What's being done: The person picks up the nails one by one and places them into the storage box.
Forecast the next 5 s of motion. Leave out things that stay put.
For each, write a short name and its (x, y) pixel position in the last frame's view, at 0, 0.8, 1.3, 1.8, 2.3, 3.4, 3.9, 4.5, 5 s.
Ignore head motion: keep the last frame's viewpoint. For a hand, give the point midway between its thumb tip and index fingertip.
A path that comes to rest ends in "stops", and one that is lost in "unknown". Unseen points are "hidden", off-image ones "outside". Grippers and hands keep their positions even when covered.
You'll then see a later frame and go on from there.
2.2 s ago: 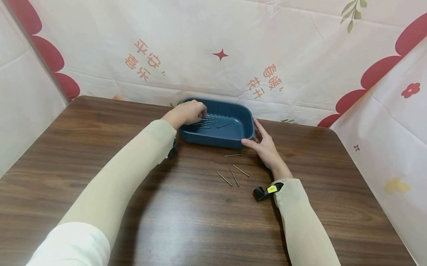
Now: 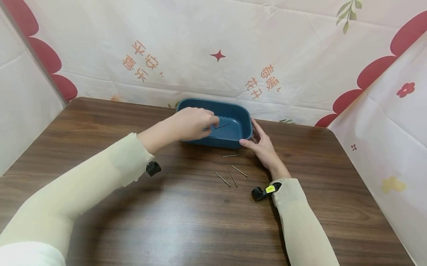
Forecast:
metal nail: (223, 180) (223, 180) (225, 181) (227, 183) (228, 185) (228, 186) hidden hidden (231, 171)
left hand: (220, 129) (236, 175) (238, 182) (238, 185) (234, 182) (232, 185) (231, 186) (232, 183) (234, 174)

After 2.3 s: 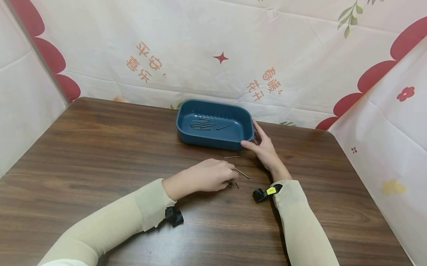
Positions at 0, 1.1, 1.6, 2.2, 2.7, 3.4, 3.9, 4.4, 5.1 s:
metal nail: (230, 185) (230, 186) hidden hidden (233, 172) (237, 152) (235, 133) (230, 120) (224, 122)
left hand: (236, 183) (234, 186) (232, 187) (234, 184) (236, 175) (244, 151) (251, 126) (244, 116) (235, 117)

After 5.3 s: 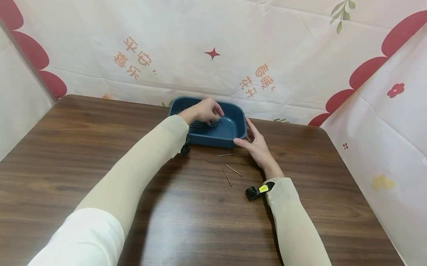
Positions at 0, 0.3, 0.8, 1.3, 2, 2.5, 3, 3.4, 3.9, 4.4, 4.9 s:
left hand: (228, 117) (226, 119) (225, 122) (226, 120) (239, 116) (254, 132) (255, 160) (251, 173) (249, 174) (246, 175) (245, 175)

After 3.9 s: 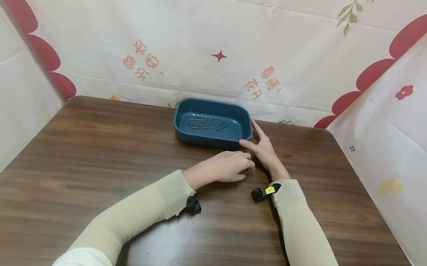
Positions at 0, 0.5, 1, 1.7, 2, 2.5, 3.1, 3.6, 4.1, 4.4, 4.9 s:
metal nail: (243, 174) (245, 176) (245, 176) (242, 174) (242, 174) (240, 166) (235, 139) hidden hidden hidden (221, 121)
left hand: (254, 175) (252, 176) (250, 177) (246, 176) (247, 175) (249, 167) (244, 138) (240, 119) (238, 115) (234, 115) (231, 119)

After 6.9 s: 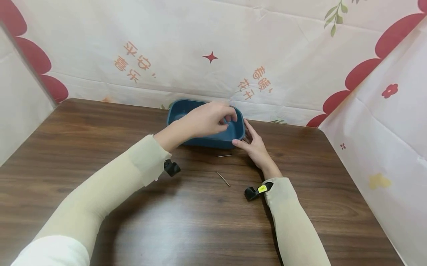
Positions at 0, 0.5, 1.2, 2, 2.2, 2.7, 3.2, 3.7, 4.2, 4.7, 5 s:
metal nail: (223, 179) (223, 179) (223, 179) (223, 179) (223, 179) (228, 184) hidden hidden hidden (220, 133) (221, 125)
left hand: (238, 124) (240, 153) (237, 165) (235, 181) (234, 183) (233, 184) (235, 185) (233, 182) (231, 162) (227, 135) (228, 126)

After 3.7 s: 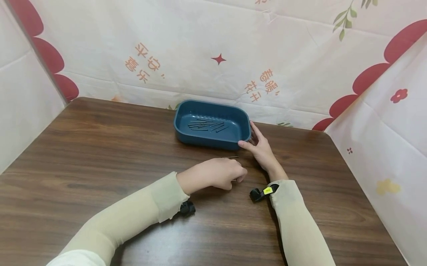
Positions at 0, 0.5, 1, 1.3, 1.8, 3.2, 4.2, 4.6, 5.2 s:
metal nail: hidden hidden (228, 134) (229, 126) (224, 126) hidden (218, 129) stops
left hand: (239, 183) (238, 163) (234, 136) (234, 128) (232, 125) (241, 123) (240, 162) stops

